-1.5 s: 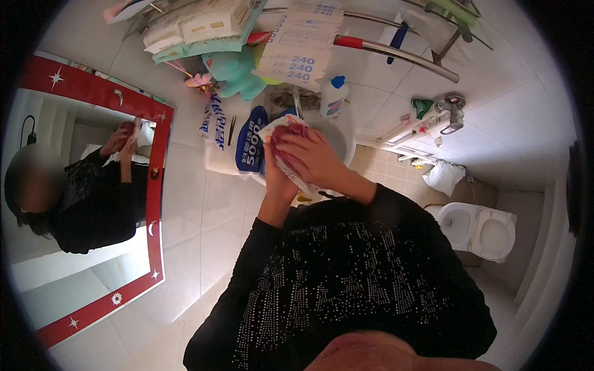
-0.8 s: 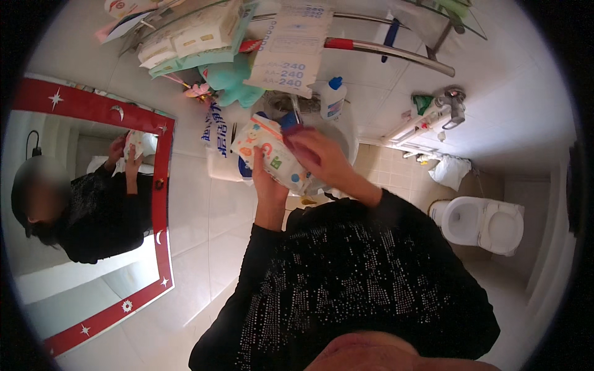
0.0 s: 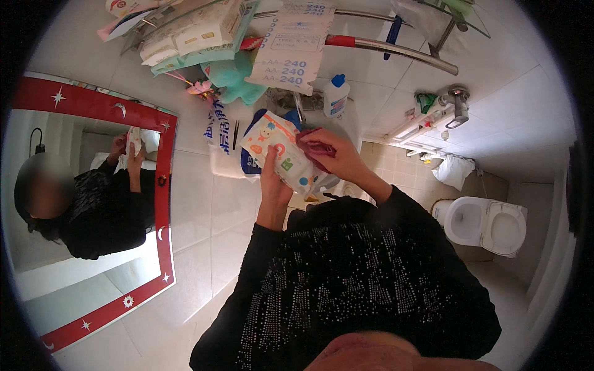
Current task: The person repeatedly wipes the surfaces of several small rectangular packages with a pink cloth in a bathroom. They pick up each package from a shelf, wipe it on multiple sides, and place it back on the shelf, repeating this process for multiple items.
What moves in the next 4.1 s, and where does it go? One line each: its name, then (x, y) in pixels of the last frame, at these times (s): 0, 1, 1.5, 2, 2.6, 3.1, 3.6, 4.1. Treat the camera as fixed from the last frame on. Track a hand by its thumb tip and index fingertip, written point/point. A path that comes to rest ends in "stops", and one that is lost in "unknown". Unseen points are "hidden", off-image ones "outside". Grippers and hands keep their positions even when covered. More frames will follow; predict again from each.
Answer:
dark pink cloth: (316, 149) (317, 125) (323, 173) (326, 170) (362, 141) (349, 138) (305, 138) (328, 130)
white and orange cartoon wipes pack: (281, 153) (287, 154) (269, 153) (274, 147) (316, 141) (329, 172) (315, 173) (321, 168)
left hand: (268, 147)/(282, 137) (276, 150)/(273, 140) (253, 149)/(252, 140) (257, 144)/(255, 134) (267, 148)/(274, 137) (331, 161)/(332, 153) (312, 143)/(317, 133) (305, 144)/(310, 133)
right hand: (312, 157)/(305, 141) (323, 112)/(311, 112) (314, 171)/(310, 163) (323, 154)/(314, 154) (354, 131)/(350, 127) (342, 144)/(335, 135) (317, 150)/(311, 131) (333, 137)/(328, 120)

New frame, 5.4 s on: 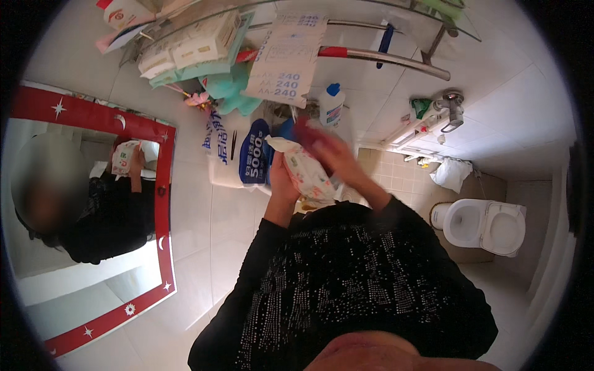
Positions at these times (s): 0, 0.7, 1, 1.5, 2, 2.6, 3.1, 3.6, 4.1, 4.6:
dark pink cloth: (311, 139) (306, 200) (320, 188) (349, 149) (321, 97) (317, 92) (327, 100) (340, 149) (331, 154) (301, 143)
white and orange cartoon wipes pack: (304, 171) (236, 175) (248, 144) (305, 84) (289, 39) (290, 32) (285, 37) stops
clear plastic case: hidden hidden hidden hidden hidden hidden hidden hidden (162, 52) (245, 173)
left hand: (276, 151)/(289, 146) (214, 156)/(224, 151) (208, 111)/(223, 115) (270, 68)/(258, 39) (257, 74)/(249, 48) (268, 85)/(266, 53) (221, 55)/(174, 51) (203, 55)/(192, 38) (190, 66)/(189, 46) (235, 180)/(240, 185)
right hand: (316, 147)/(310, 136) (310, 210)/(293, 197) (315, 206)/(300, 168) (333, 117)/(327, 130) (313, 56)/(298, 66) (314, 53)/(302, 62) (334, 60)/(316, 73) (343, 115)/(329, 122) (333, 122)/(321, 130) (310, 124)/(295, 117)

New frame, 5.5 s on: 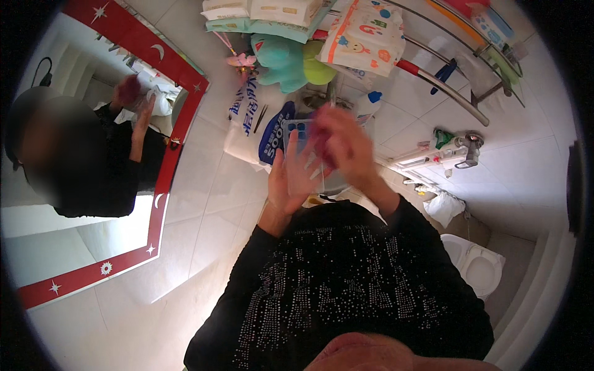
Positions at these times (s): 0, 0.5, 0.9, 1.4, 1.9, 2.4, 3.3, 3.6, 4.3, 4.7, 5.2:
dark pink cloth: (327, 142) (296, 151) (303, 127) (305, 131) (323, 132) (310, 171) (324, 174) (313, 128) (315, 128) (312, 160) (312, 176)
clear plastic case: (303, 157) (304, 156) (313, 159) (312, 163) (304, 138) (297, 141) (295, 139) (303, 138) (309, 145) (300, 140) (301, 139)
left hand: (283, 153)/(296, 131) (280, 148)/(301, 134) (288, 147)/(312, 133) (312, 151)/(319, 135) (307, 143)/(297, 132) (284, 138)/(301, 130) (272, 136)/(297, 121) (284, 140)/(300, 120) (292, 138)/(312, 119) (276, 137)/(296, 122) (282, 134)/(296, 123)
right hand: (325, 142)/(320, 121) (295, 164)/(286, 147) (304, 132)/(298, 115) (304, 130)/(302, 116) (324, 118)/(310, 118) (308, 170)/(307, 157) (321, 172)/(312, 158) (319, 140)/(312, 127) (317, 129)/(314, 116) (308, 165)/(303, 156) (306, 183)/(302, 175)

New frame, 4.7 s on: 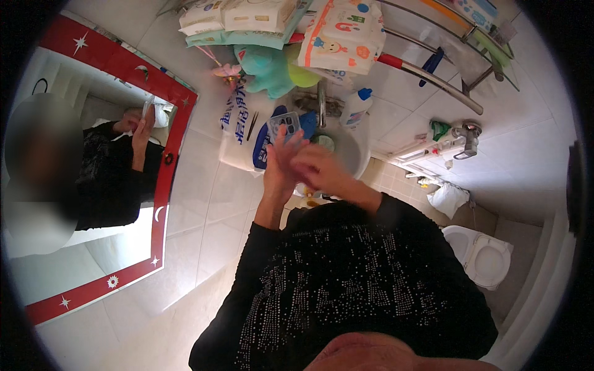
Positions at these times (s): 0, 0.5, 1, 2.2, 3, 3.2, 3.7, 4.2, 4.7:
dark pink cloth: (303, 164) (305, 179) (312, 171) (308, 161) (305, 181) (316, 153) (319, 156) (322, 148) (318, 152)
clear plastic case: (290, 145) (291, 144) (296, 137) hidden hidden hidden (307, 145) (312, 150) (305, 145)
left hand: (265, 144)/(285, 127) (271, 141)/(286, 127) (283, 138)/(288, 123) (276, 133)/(284, 115) (280, 145)/(293, 133) (297, 150)/(304, 134) (297, 150)/(304, 136) (304, 148)/(316, 133) (299, 149)/(301, 131)
right hand: (300, 170)/(294, 161) (300, 187)/(295, 180) (308, 175)/(306, 167) (306, 160)/(303, 154) (302, 178)/(298, 171) (316, 153)/(317, 144) (316, 155)/(315, 148) (322, 145)/(319, 134) (321, 151)/(319, 139)

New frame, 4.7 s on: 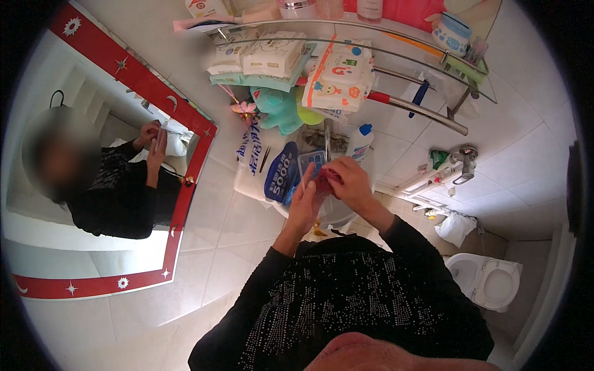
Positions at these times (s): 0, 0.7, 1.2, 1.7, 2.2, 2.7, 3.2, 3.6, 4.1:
dark pink cloth: (325, 183) (325, 226) (349, 212) (328, 223) (352, 198) (349, 205) (346, 213) (342, 214) (352, 201)
clear plastic case: (314, 176) (305, 199) (317, 204) (305, 185) (308, 181) (174, 15) (239, 12) (250, 20) (250, 20)
left hand: (308, 180)/(310, 164) (299, 193)/(303, 187) (307, 193)/(312, 191) (294, 185)/(299, 181) (289, 180)/(288, 174) (163, 13)/(168, 5) (213, 14)/(220, 3) (223, 33)/outside (265, 85)/(233, 70)
right hand: (328, 182)/(326, 171) (319, 218)/(316, 214) (344, 200)/(341, 195) (324, 213)/(321, 210) (346, 188)/(343, 185) (349, 192)/(344, 190) (345, 201)/(341, 200) (340, 201)/(335, 202) (362, 182)/(348, 180)

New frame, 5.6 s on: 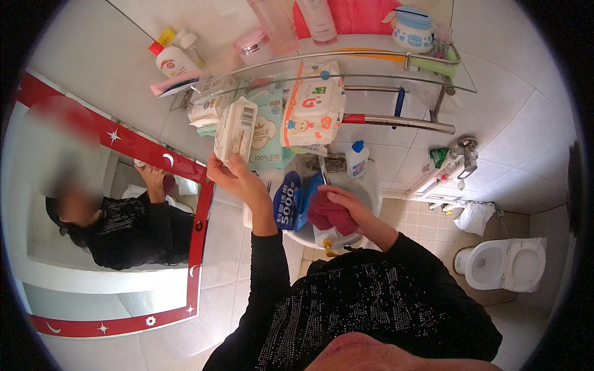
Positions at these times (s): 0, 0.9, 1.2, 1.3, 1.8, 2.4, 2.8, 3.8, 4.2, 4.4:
dark pink cloth: (330, 211) (343, 235) (365, 246) (368, 248) (369, 248) (365, 248) (365, 246) (366, 240) (352, 239) (357, 225)
white tissue pack with teal sachet: (236, 132) (310, 214) (335, 222) (342, 222) (344, 223) (338, 221) (338, 220) (345, 211) (315, 221) (318, 221)
small pink puff: hidden hidden hidden hidden hidden hidden (192, 82) (236, 49) hidden hidden
left hand: (232, 155)/(216, 151) (291, 240)/(271, 223) (271, 143)/(273, 120) (269, 102)/(270, 86) (269, 95)/(267, 86) (273, 101)/(272, 98) (195, 85)/(198, 74) (213, 145)/(206, 119) (296, 216)/(314, 208) (298, 217)/(314, 207)
right hand: (331, 193)/(320, 188) (325, 215)/(313, 209) (353, 224)/(336, 217) (359, 226)/(342, 215) (361, 226)/(344, 217) (355, 225)/(340, 218) (354, 224)/(339, 218) (359, 214)/(347, 204) (333, 220)/(329, 212) (349, 205)/(347, 199)

